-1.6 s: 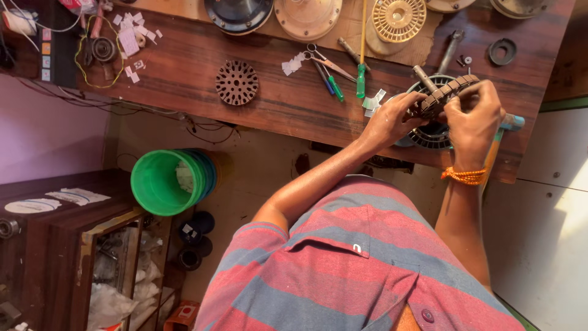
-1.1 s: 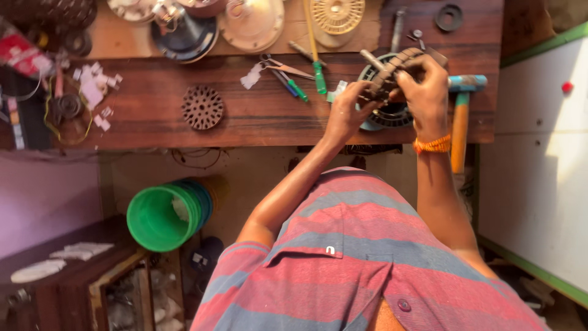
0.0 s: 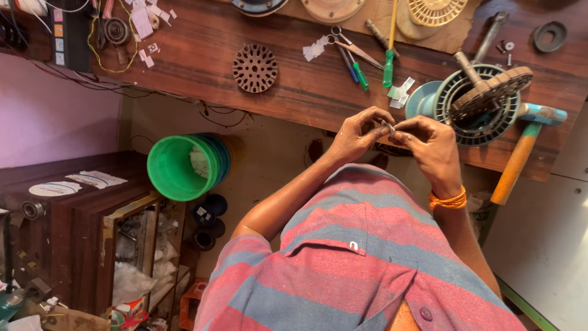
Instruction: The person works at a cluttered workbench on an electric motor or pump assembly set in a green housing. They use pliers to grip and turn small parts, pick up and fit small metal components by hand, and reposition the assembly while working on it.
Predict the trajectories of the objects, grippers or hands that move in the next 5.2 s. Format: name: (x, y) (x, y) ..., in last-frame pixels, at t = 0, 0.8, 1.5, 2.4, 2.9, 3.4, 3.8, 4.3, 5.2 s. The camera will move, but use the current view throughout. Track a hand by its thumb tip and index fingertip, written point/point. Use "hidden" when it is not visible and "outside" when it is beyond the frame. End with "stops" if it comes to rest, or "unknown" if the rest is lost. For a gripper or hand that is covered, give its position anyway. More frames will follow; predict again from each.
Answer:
steel scissors: (351, 48) (351, 48) (361, 52) (383, 67) (435, 110) (409, 95) (404, 87) (407, 101) (410, 104)
small white insulation paper piece: (390, 128) (336, 127) (308, 40) (370, 51) (406, 58) (399, 60) (394, 52) (399, 63) (405, 66)
left hand: (388, 131)/(391, 122) (338, 128)/(342, 129) (309, 43)/(306, 21) (383, 38)/(388, 34) (404, 68)/(404, 51) (395, 72)/(397, 42) (396, 51)/(405, 33) (396, 66)/(403, 55) (404, 70)/(411, 60)
right hand: (396, 134)/(395, 129) (373, 50)/(371, 39) (385, 47)/(386, 39) (396, 121)/(409, 92) (425, 146)/(417, 129) (405, 154)/(391, 136) (402, 138)/(389, 124) (410, 157)/(386, 135) (408, 158)/(392, 138)

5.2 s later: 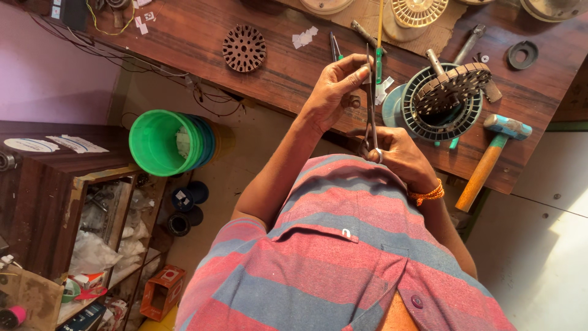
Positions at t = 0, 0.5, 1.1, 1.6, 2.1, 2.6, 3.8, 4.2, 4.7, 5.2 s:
steel scissors: (371, 106) (370, 110) (427, 105) (414, 106) (425, 112) (395, 102) (366, 113) (359, 114) (357, 122) (355, 125)
small white insulation paper piece: (368, 68) (365, 75) (357, 84) (374, 126) (372, 112) (370, 98) (361, 81) (353, 86) (347, 96) (342, 96)
left hand: (367, 71)/(375, 63) (362, 78)/(368, 74) (357, 84)/(369, 73) (384, 134)/(393, 100) (398, 123)/(398, 113) (372, 101)/(375, 66) (359, 79)/(367, 71) (348, 87)/(355, 81) (345, 93)/(350, 91) (336, 91)/(341, 91)
right hand: (361, 154)/(353, 137) (364, 163)/(362, 155) (394, 129)/(394, 122) (382, 129)/(387, 116) (384, 126)/(399, 116) (373, 132)/(368, 122) (363, 166)/(353, 150) (365, 169)/(357, 160) (366, 170)/(362, 162) (360, 170)/(357, 166)

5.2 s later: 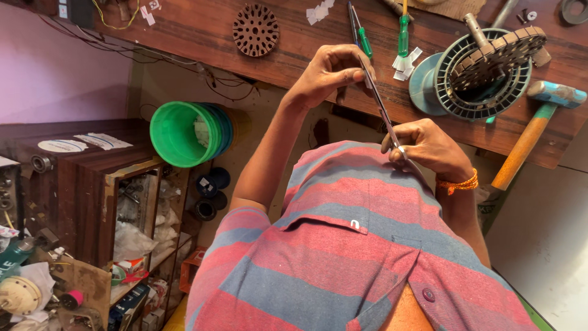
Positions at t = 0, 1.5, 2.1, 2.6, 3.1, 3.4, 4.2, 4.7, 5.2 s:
slotted metal stator with shaft: (498, 56) (498, 56) (498, 56) (498, 56) (498, 56) (498, 56) (490, 57) (488, 57) (484, 63)
steel scissors: (381, 108) (380, 66) stops
small white insulation paper piece: (368, 79) (360, 78) (390, 66) (408, 95) (432, 100) (489, 72) (484, 57) (481, 57) hidden
left hand: (361, 75)/(367, 74) (360, 84)/(363, 76) (383, 70)/(384, 63) (409, 105)/(408, 94) (432, 100)/(425, 102) (457, 73)/(464, 42) (460, 65)/(474, 34) (459, 72)/(469, 40) (477, 60)/(471, 44)
right hand: (388, 157)/(385, 153) (367, 91)/(368, 84) (395, 70)/(403, 62) (410, 101)/(418, 99) (433, 106)/(441, 104) (489, 76)/(492, 78) (485, 64)/(497, 59) (487, 65)/(491, 60) (492, 90)/(493, 82)

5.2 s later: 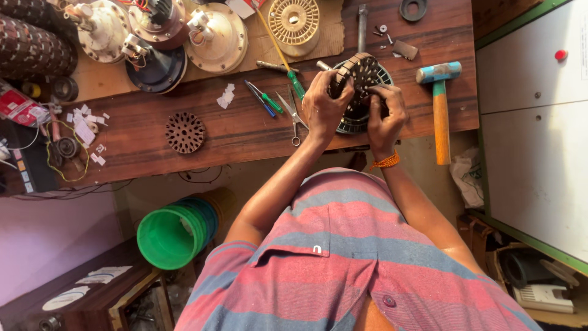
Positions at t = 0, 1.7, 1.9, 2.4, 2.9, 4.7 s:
slotted metal stator with shaft: (356, 81) hidden hidden hidden (369, 66) (355, 83)
left hand: (350, 81)/(339, 72) (13, 135)/outside outside (18, 139)/outside (19, 135)/outside (49, 232)/(104, 174)

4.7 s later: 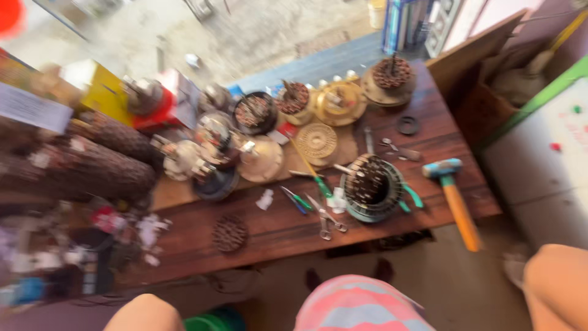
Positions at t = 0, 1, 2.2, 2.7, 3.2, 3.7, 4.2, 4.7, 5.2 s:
steel scissors: (324, 215) (324, 215) (324, 215) (329, 221) (342, 237) (317, 250) (314, 251) (313, 252) (315, 255)
small white insulation paper piece: hidden hidden (336, 242) (309, 241) (307, 228) (303, 229) (303, 227) (301, 231) (297, 238)
left hand: (175, 252)/(208, 220) outside (338, 248)/(337, 240) (311, 245)/(305, 235) (301, 229)/(300, 225) (300, 232)/(304, 221) (300, 229)/(304, 222) (297, 231)/(301, 227) (295, 238)/(298, 233)
right hand: (568, 222)/(572, 218) (347, 239)/(345, 229) (337, 243)/(341, 244) (331, 232)/(333, 220) (343, 270)/(340, 259) (333, 295)/(318, 282) (325, 292)/(312, 274) (329, 291)/(321, 286) (337, 292)/(329, 291)

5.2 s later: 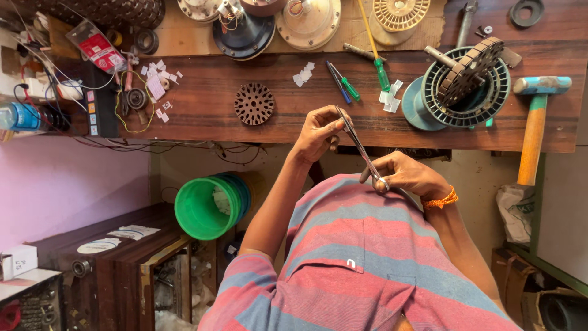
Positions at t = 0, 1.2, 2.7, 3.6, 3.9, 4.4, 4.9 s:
steel scissors: (359, 147) (421, 103) (374, 142) (369, 146) (371, 146) (492, 149) (525, 109)
small white insulation paper piece: (344, 123) hidden (361, 113) (353, 122) (354, 120) (343, 124) (404, 138)
left hand: (341, 123)/(345, 119) (370, 138)/(377, 119) (357, 107)/(365, 103) (351, 121)/(356, 116) (350, 117)/(354, 113) (342, 121)/(345, 108) (402, 140)/(401, 130)
right hand: (376, 188)/(364, 184) (378, 134)/(379, 124) (379, 188)/(360, 172) (383, 192)/(377, 185) (381, 188)/(378, 184) (471, 162)/(494, 159) (481, 139)/(470, 130)

